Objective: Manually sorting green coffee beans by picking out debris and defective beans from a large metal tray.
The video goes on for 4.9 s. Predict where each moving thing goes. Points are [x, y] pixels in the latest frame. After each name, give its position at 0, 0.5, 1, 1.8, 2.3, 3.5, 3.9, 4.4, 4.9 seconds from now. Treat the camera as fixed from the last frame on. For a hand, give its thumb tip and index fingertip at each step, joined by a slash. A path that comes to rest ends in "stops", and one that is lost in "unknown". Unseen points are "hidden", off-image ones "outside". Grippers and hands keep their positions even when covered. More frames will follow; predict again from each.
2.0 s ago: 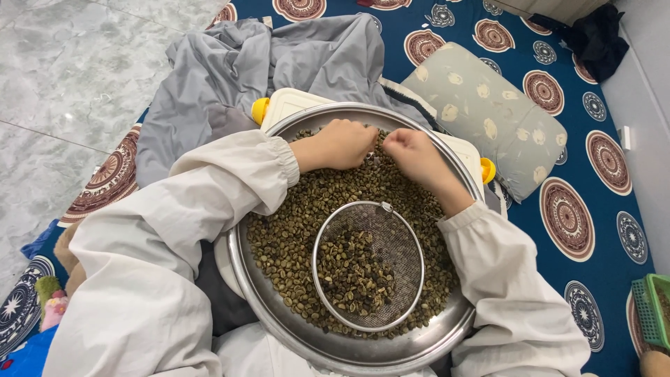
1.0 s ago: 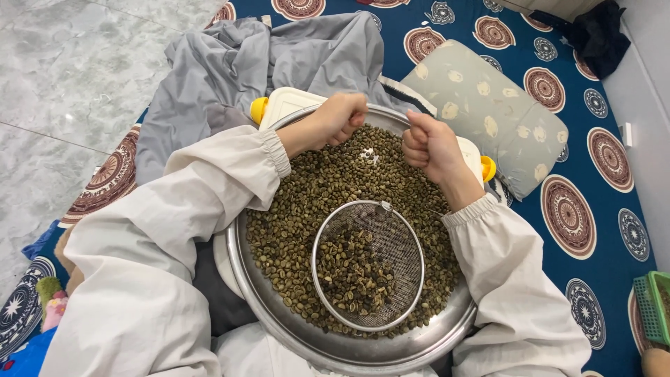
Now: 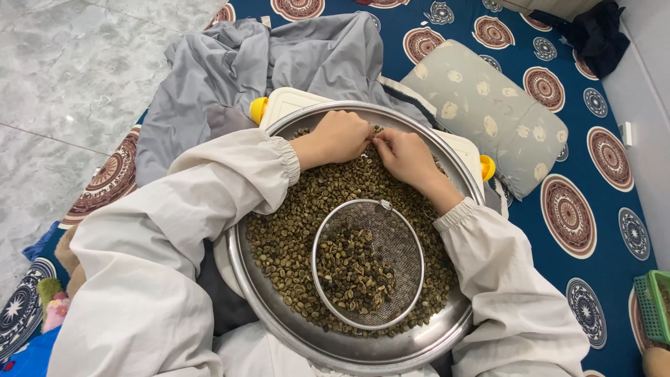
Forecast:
left hand: [363, 139]/[361, 138] [364, 148]/[360, 148] [363, 112]/[359, 116] [365, 114]/[358, 133] [361, 117]/[355, 125] [353, 139]/[349, 138] [353, 140]/[359, 141] [356, 141]/[357, 140] [364, 134]/[359, 132]
right hand: [379, 141]/[375, 140] [378, 147]/[373, 145] [391, 131]/[384, 133] [367, 137]/[365, 137] [373, 135]/[369, 129] [386, 120]/[376, 124] [380, 134]/[377, 129] [382, 122]/[371, 124] [377, 140]/[377, 136]

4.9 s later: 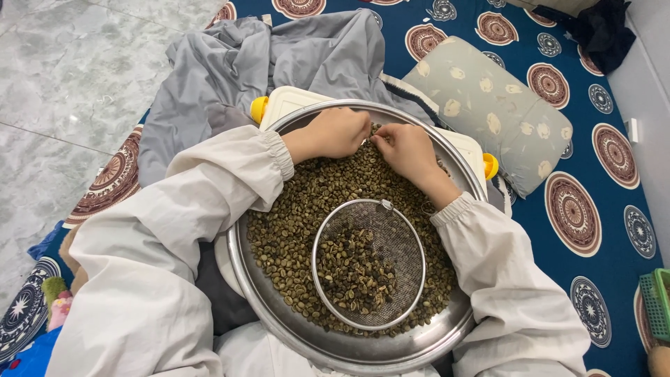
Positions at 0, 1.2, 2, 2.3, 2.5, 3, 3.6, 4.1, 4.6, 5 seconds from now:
left hand: [365, 134]/[359, 131] [364, 133]/[363, 133] [363, 145]/[361, 141] [365, 144]/[364, 141] [379, 105]/[367, 121] [365, 132]/[368, 132] [363, 139]/[360, 136] [358, 142]/[353, 139] [357, 109]/[357, 112] [362, 123]/[356, 136]
right hand: [378, 139]/[377, 136] [381, 140]/[377, 135] [377, 147]/[381, 142] [390, 123]/[386, 126] [410, 112]/[411, 121] [390, 119]/[379, 117] [377, 136]/[377, 134] [371, 148]/[371, 144] [410, 120]/[406, 121] [375, 126]/[380, 137]

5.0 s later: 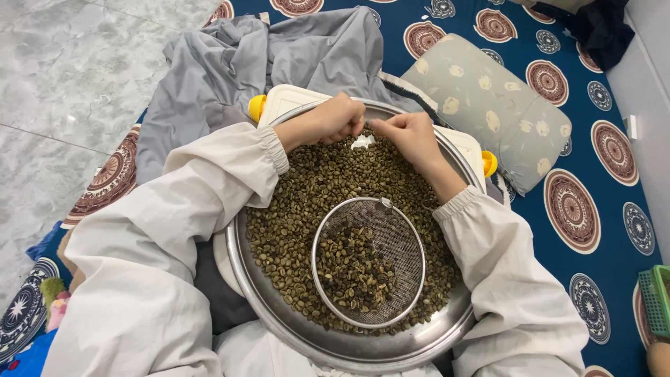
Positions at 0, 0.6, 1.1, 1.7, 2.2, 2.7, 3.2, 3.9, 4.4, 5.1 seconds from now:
left hand: [360, 121]/[354, 134] [361, 123]/[354, 138] [360, 119]/[355, 133] [356, 123]/[353, 124] [356, 133]/[356, 124] [357, 137]/[354, 133] [359, 137]/[354, 135] [392, 202]/[402, 209] [401, 267]/[439, 280] [400, 301]/[425, 309]
right hand: [373, 124]/[378, 135] [370, 137]/[369, 133] [371, 138]/[369, 135] [412, 110]/[404, 111] [402, 98]/[419, 127] [394, 126]/[396, 124] [381, 141]/[377, 134] [393, 118]/[389, 124] [410, 127]/[420, 174] [361, 228]/[337, 220]

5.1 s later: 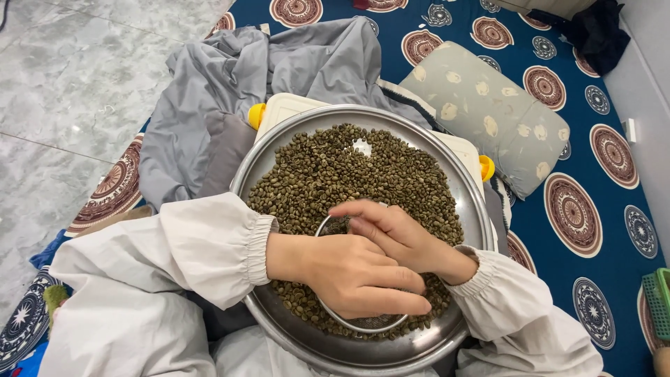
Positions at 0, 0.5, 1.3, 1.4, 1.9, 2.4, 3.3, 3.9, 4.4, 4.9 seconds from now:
left hand: [397, 298]/[421, 305] [394, 296]/[416, 303] [397, 301]/[431, 307] [399, 300]/[433, 308] [392, 131]/[407, 125] [375, 142]/[377, 134] [368, 131]/[376, 131] [364, 130]/[369, 136] [380, 136]/[376, 136] [376, 125]/[370, 126]
right hand: [358, 226]/[334, 218] [360, 228]/[333, 195] [380, 233]/[344, 189] [382, 232]/[349, 182] [411, 106]/[415, 64] [387, 137]/[388, 134] [388, 138]/[394, 137] [387, 135]/[392, 137] [422, 102]/[417, 101] [418, 108]/[416, 109]

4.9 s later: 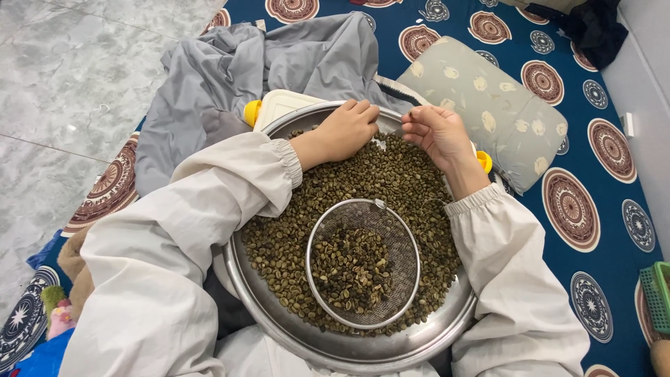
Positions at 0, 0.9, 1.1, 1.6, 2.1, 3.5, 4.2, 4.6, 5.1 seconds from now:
left hand: [373, 128]/[367, 129] [358, 131]/[359, 130] [360, 131]/[362, 127] [372, 135]/[369, 133] [365, 115]/[374, 117] [374, 118]/[369, 123] [366, 135]/[377, 134] [366, 130]/[369, 129] [362, 133]/[364, 136]
right hand: [415, 111]/[413, 112] [396, 135]/[391, 138] [390, 155]/[386, 149] [389, 146]/[393, 141] [408, 123]/[406, 122] [394, 153]/[394, 147] [402, 130]/[399, 133] [410, 128]/[404, 123] [389, 139]/[380, 135]

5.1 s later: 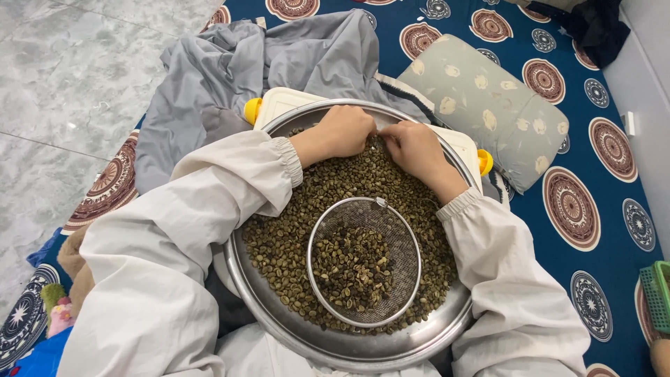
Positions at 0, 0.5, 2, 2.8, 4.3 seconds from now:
right hand: [390, 138]/[381, 134] [387, 141]/[385, 138] [396, 143]/[393, 136] [388, 151]/[387, 144] [380, 151]/[374, 147]

